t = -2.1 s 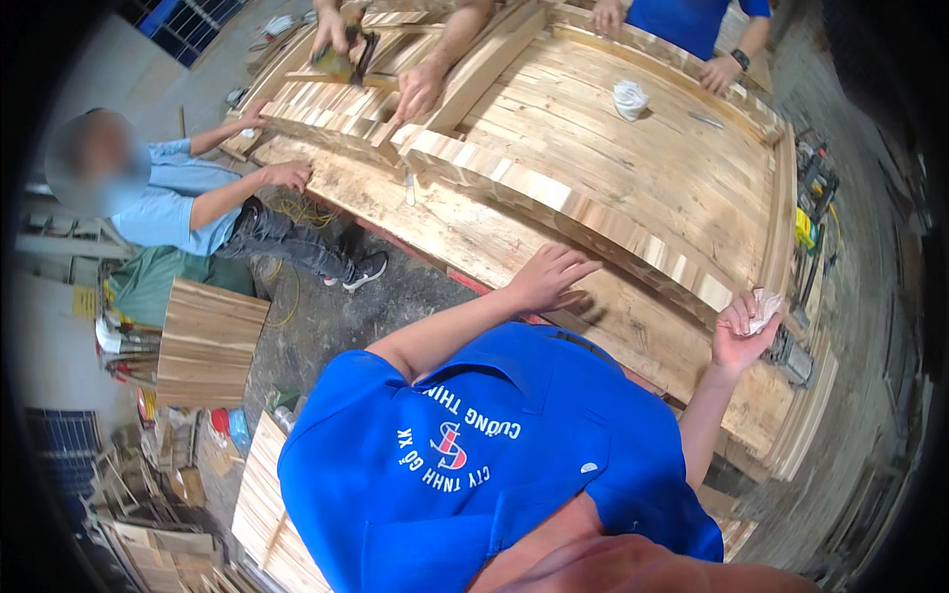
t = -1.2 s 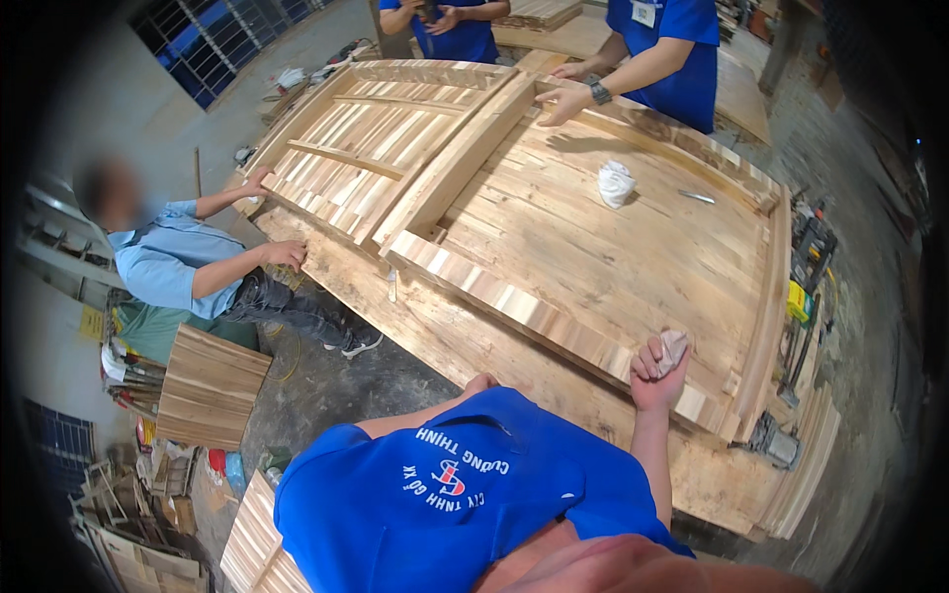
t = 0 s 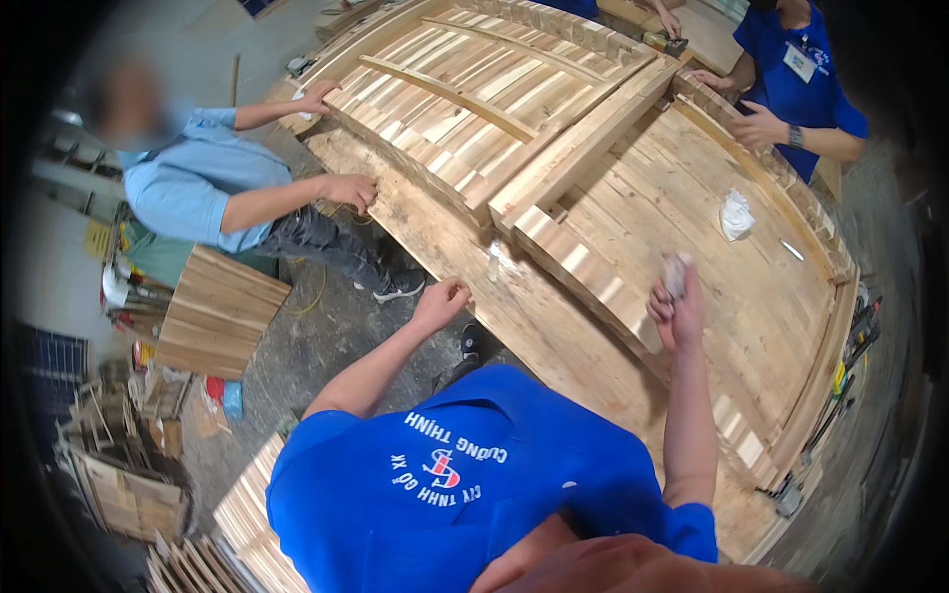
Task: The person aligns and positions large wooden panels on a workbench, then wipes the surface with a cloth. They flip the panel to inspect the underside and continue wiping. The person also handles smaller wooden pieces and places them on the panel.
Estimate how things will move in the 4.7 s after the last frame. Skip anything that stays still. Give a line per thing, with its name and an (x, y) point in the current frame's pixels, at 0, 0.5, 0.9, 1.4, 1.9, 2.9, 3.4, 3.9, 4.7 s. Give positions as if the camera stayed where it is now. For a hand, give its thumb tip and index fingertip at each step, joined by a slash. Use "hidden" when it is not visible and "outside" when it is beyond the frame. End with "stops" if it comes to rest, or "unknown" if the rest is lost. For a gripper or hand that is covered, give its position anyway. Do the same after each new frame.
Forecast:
crumpled pinkish-white cloth-like glue bag: (676, 274) (504, 198) (511, 198) (543, 167) (586, 124) (647, 69) (656, 58) (604, 35) (328, 71)
left hand: (469, 292)/(468, 295) (448, 238)/(447, 234) (446, 244)/(447, 240) (444, 249)/(446, 244) (441, 252)/(443, 241) (436, 259)/(429, 247) (439, 259)/(438, 248) (440, 246)/(440, 235) (343, 299)/(342, 296)
right hand: (691, 267)/(664, 255) (500, 189)/(505, 190) (506, 189)/(517, 193) (539, 160)/(552, 167) (583, 117)/(593, 125) (647, 61)/(655, 69) (658, 49)/(667, 55) (611, 28)/(600, 21) (318, 67)/(324, 69)

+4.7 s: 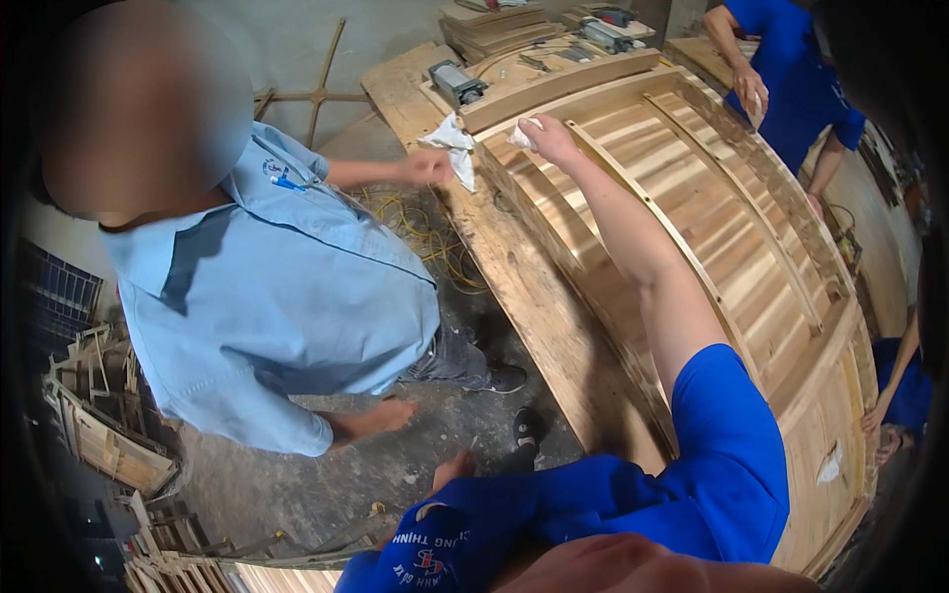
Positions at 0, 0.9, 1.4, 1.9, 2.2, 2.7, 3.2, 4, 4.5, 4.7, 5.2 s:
crumpled pinkish-white cloth-like glue bag: (525, 135) (532, 181) (626, 283) (703, 410) (723, 455) (680, 291) (509, 137) (565, 196) (662, 316) (687, 366) (724, 445)
left hand: (477, 464)/(473, 455) (469, 476)/(459, 470) (485, 479)/(477, 468) (510, 485)/(506, 472) (518, 486)/(513, 474) (501, 478)/(494, 468) (468, 473)/(467, 468) (474, 466)/(473, 460) (494, 464)/(488, 464) (505, 471)/(499, 469) (523, 478)/(516, 474)
right hand: (515, 123)/(516, 125) (528, 169)/(538, 171) (624, 271)/(631, 274) (704, 403)/(709, 402) (724, 447)/(729, 445) (684, 274)/(669, 282) (504, 127)/(512, 129) (560, 187)/(568, 189) (658, 307)/(665, 308) (684, 359)/(691, 357) (725, 438)/(731, 439)

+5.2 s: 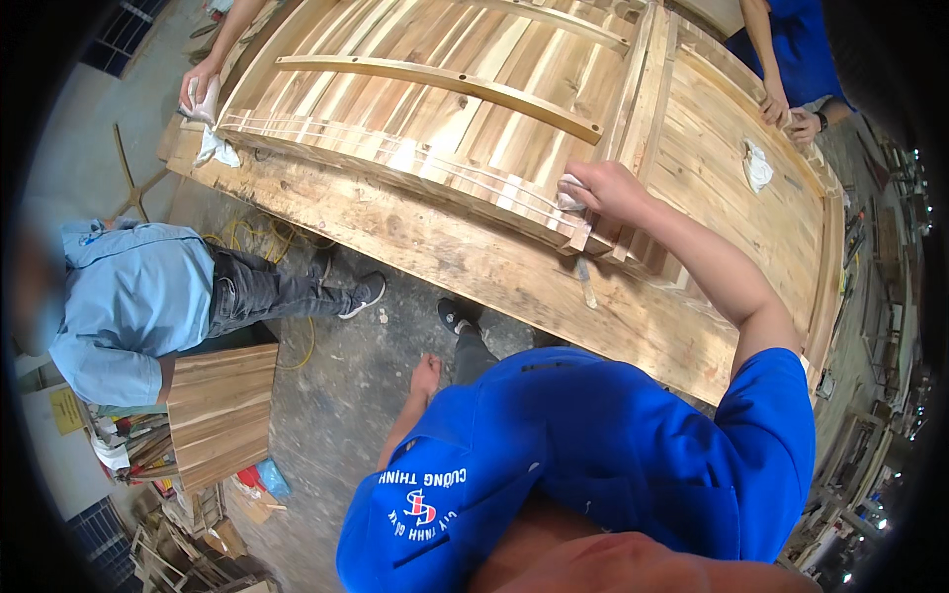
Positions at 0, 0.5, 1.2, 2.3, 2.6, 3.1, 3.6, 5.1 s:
crumpled pinkish-white cloth-like glue bag: (571, 193) (642, 157) (742, 371) (673, 348) (674, 343) (787, 343) (787, 304) (509, 211)
left hand: (440, 352)/(436, 353) (434, 340)/(429, 337) (497, 341)/(485, 338) (495, 344)/(484, 342) (490, 338)/(479, 336) (423, 279)/(431, 281) (427, 267)/(415, 273) (439, 291)/(425, 279)
right hand: (562, 185)/(576, 184) (645, 145)/(630, 146) (750, 372)/(748, 359) (683, 331)/(669, 337) (689, 338)/(677, 324) (788, 353)/(790, 330) (796, 300)/(791, 288) (530, 200)/(497, 210)

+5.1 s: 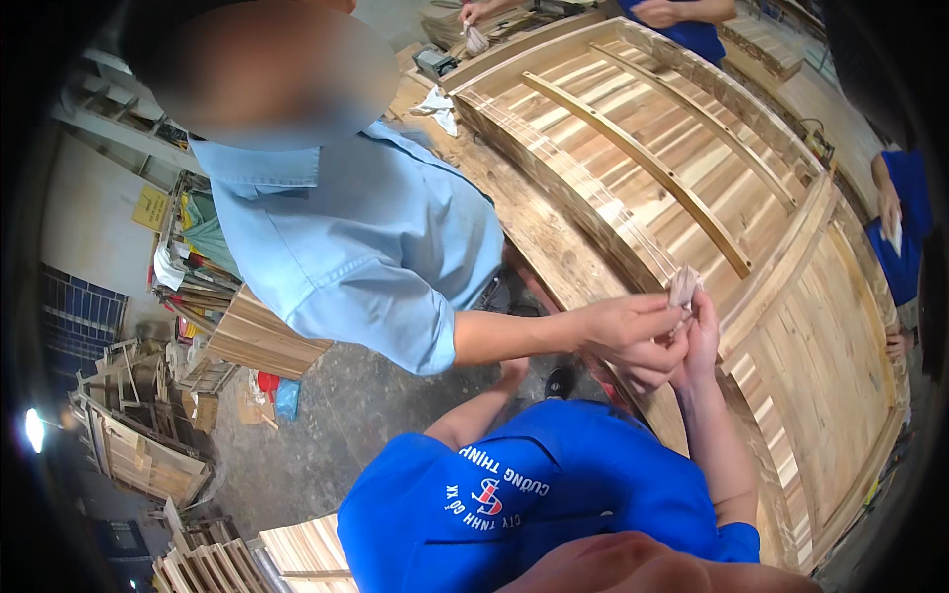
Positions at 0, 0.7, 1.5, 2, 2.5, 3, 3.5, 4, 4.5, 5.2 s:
large striped wooden panel with two battens: (308, 556) (308, 556) (308, 556) (308, 556) (308, 556) (308, 556) (308, 556) (308, 556) (308, 556) (372, 588)
left hand: (574, 330)/(567, 315) (591, 298)/(577, 299) (592, 307)/(581, 306) (594, 303)/(582, 303) (594, 301)/(583, 302) (595, 297)/(592, 293) (597, 297)/(594, 295) (597, 293)/(593, 291) (414, 418)/(406, 412) outside
right hand: (699, 290)/(676, 284) (649, 360)/(643, 361) (652, 374)/(647, 380) (653, 372)/(648, 379) (653, 371)/(648, 377) (654, 369)/(651, 375) (656, 368)/(654, 373) (651, 363)/(648, 366) (566, 356)/(567, 360) (418, 550)/(403, 551)

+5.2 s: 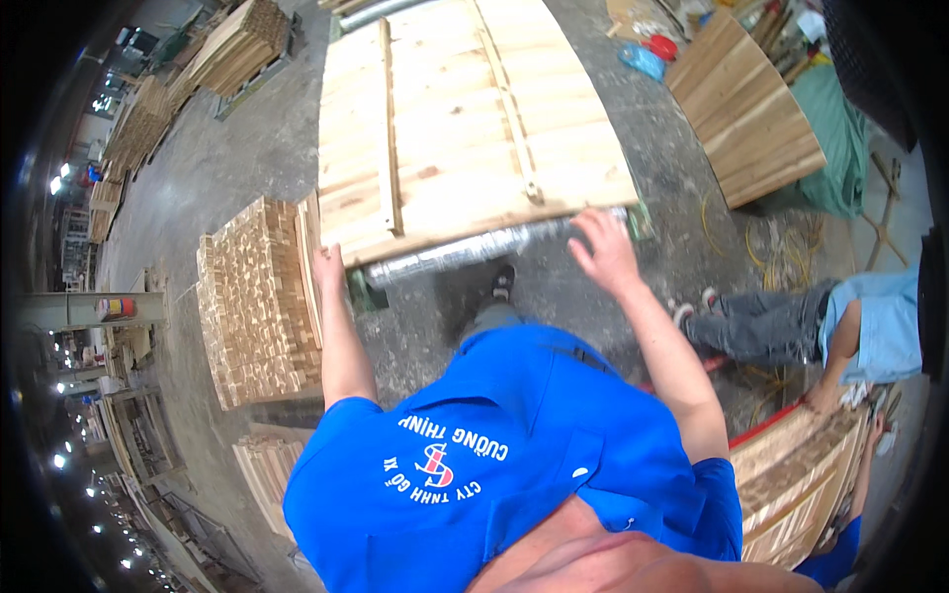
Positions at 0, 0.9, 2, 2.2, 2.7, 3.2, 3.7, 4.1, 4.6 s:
large striped wooden panel with two battens: (452, 119) (444, 100) (442, 127) (437, 142) outside outside outside outside (878, 137)
left hand: (343, 235)/(331, 239) (318, 225)/(317, 243) (292, 260)/(272, 249) (262, 255)/(237, 242) (162, 119)/(147, 128) outside (209, 38)/(212, 44) (225, 36)/(240, 29) outside
right hand: (578, 243)/(580, 222) (489, 238)/(461, 211) (515, 228)/(477, 206) (538, 196)/(512, 182) outside outside outside outside unknown

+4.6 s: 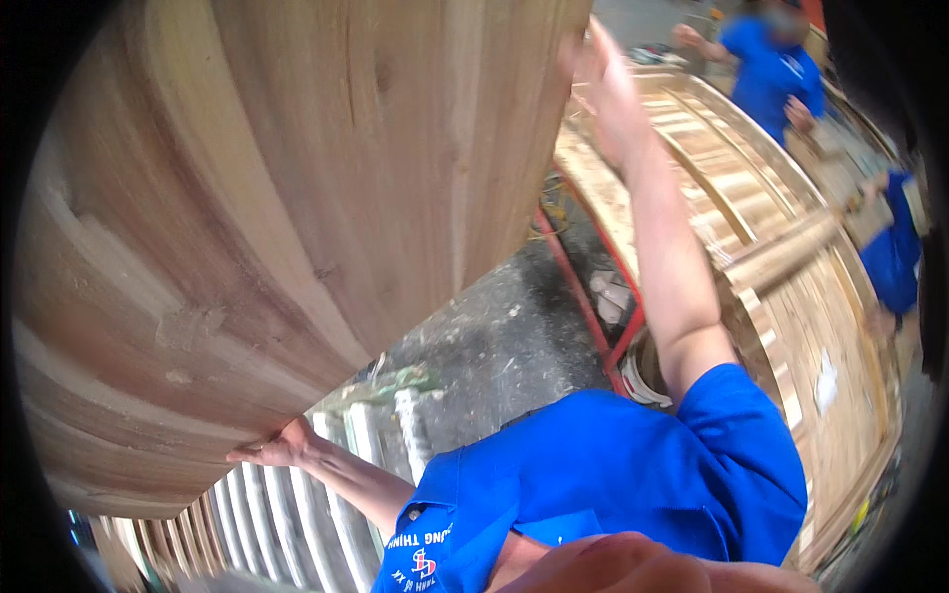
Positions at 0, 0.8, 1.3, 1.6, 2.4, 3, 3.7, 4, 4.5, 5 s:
large striped wooden panel with two battens: (282, 222) (730, 121) (736, 133) (719, 141) (720, 168) stops
left hand: (225, 462)/(228, 420) (604, 106)/(618, 117) (627, 103)/(620, 121) (618, 114)/(601, 127) (614, 13)/outside (585, 62)/(575, 33) (525, 173)/(536, 172) (510, 184)/(519, 183) (538, 167)/(551, 160) (571, 90)/(571, 80)
right hand: (574, 58)/(576, 33) (869, 229)/(864, 236) (855, 212)/(852, 222) (843, 208)/(854, 203) (853, 239)/(875, 247) (405, 299)/(413, 330) (405, 180)/(421, 195) (387, 202)/(409, 199) (439, 271)/(454, 268) (624, 237)/(629, 241)

